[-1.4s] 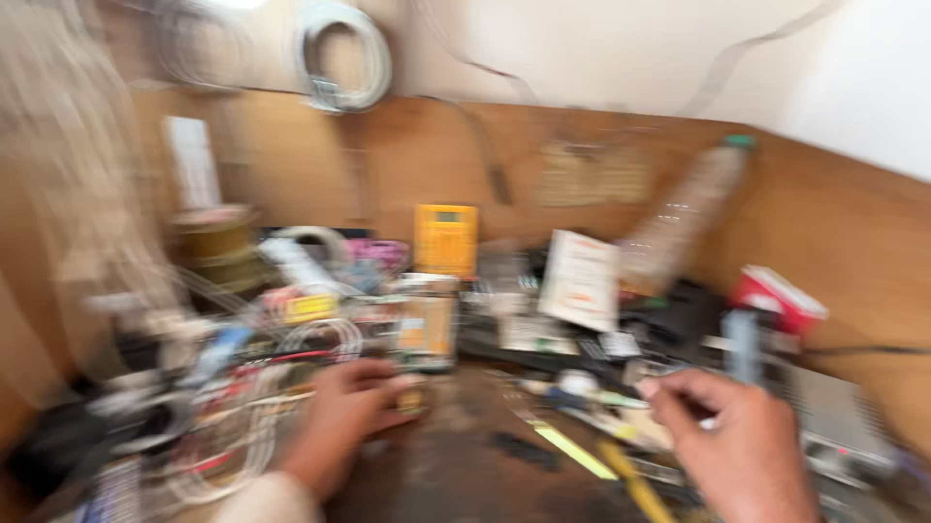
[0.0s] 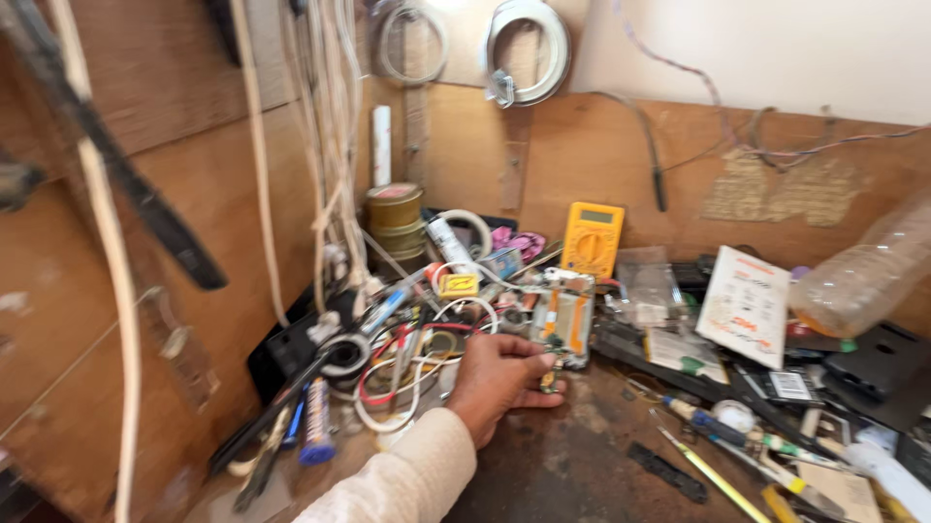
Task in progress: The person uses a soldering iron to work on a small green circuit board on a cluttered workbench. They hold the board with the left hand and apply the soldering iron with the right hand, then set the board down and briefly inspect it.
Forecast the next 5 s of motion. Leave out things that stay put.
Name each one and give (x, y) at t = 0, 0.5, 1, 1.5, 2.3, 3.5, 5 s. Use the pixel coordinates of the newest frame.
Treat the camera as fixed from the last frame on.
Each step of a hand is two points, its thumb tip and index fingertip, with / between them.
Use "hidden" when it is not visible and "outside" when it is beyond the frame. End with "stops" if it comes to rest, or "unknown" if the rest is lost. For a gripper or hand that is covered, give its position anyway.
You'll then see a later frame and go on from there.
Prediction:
small green circuit board: (550, 378) (558, 385) (577, 389) (577, 391) (576, 386) (572, 378) (569, 387)
left hand: (548, 359)/(544, 357) (556, 377)/(560, 371) (556, 395)/(561, 386) (549, 389)/(559, 383) (552, 391)/(558, 378) (543, 370)/(552, 366) (541, 365)/(543, 355)

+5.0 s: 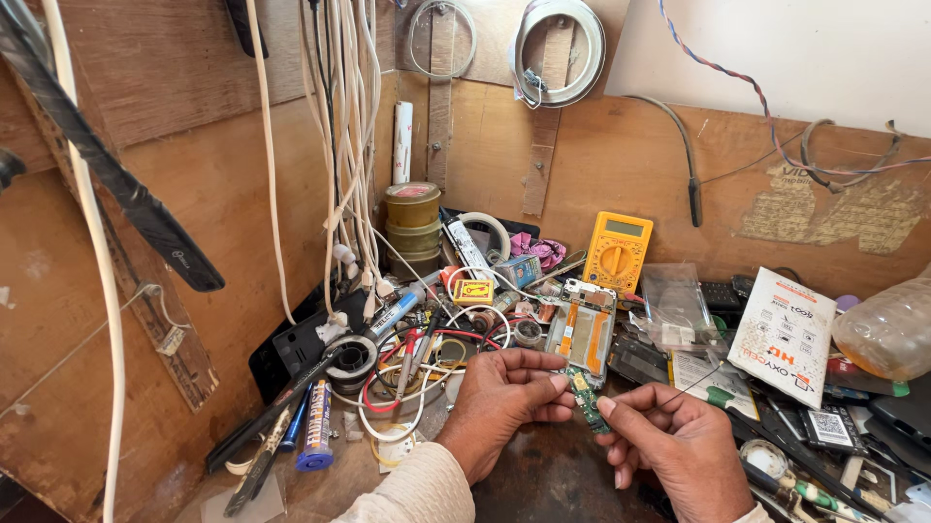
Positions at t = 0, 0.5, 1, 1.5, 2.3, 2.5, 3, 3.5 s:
small green circuit board: (588, 402) (587, 404) (568, 403) (578, 416) (591, 410) (612, 391) (604, 372) (599, 373)
left hand: (560, 377)/(562, 367) (567, 383)/(566, 370) (565, 392)/(575, 364) (579, 404)/(581, 364) (581, 394)/(588, 372) (579, 396)/(589, 380) (571, 371)/(578, 361) (565, 363)/(575, 365)
right hand: (607, 402)/(608, 414) (604, 404)/(606, 414) (713, 360)/(628, 381) (623, 393)/(607, 405) (628, 391)/(618, 404) (650, 382)/(637, 392) (637, 378)/(634, 363) (635, 383)/(630, 369)

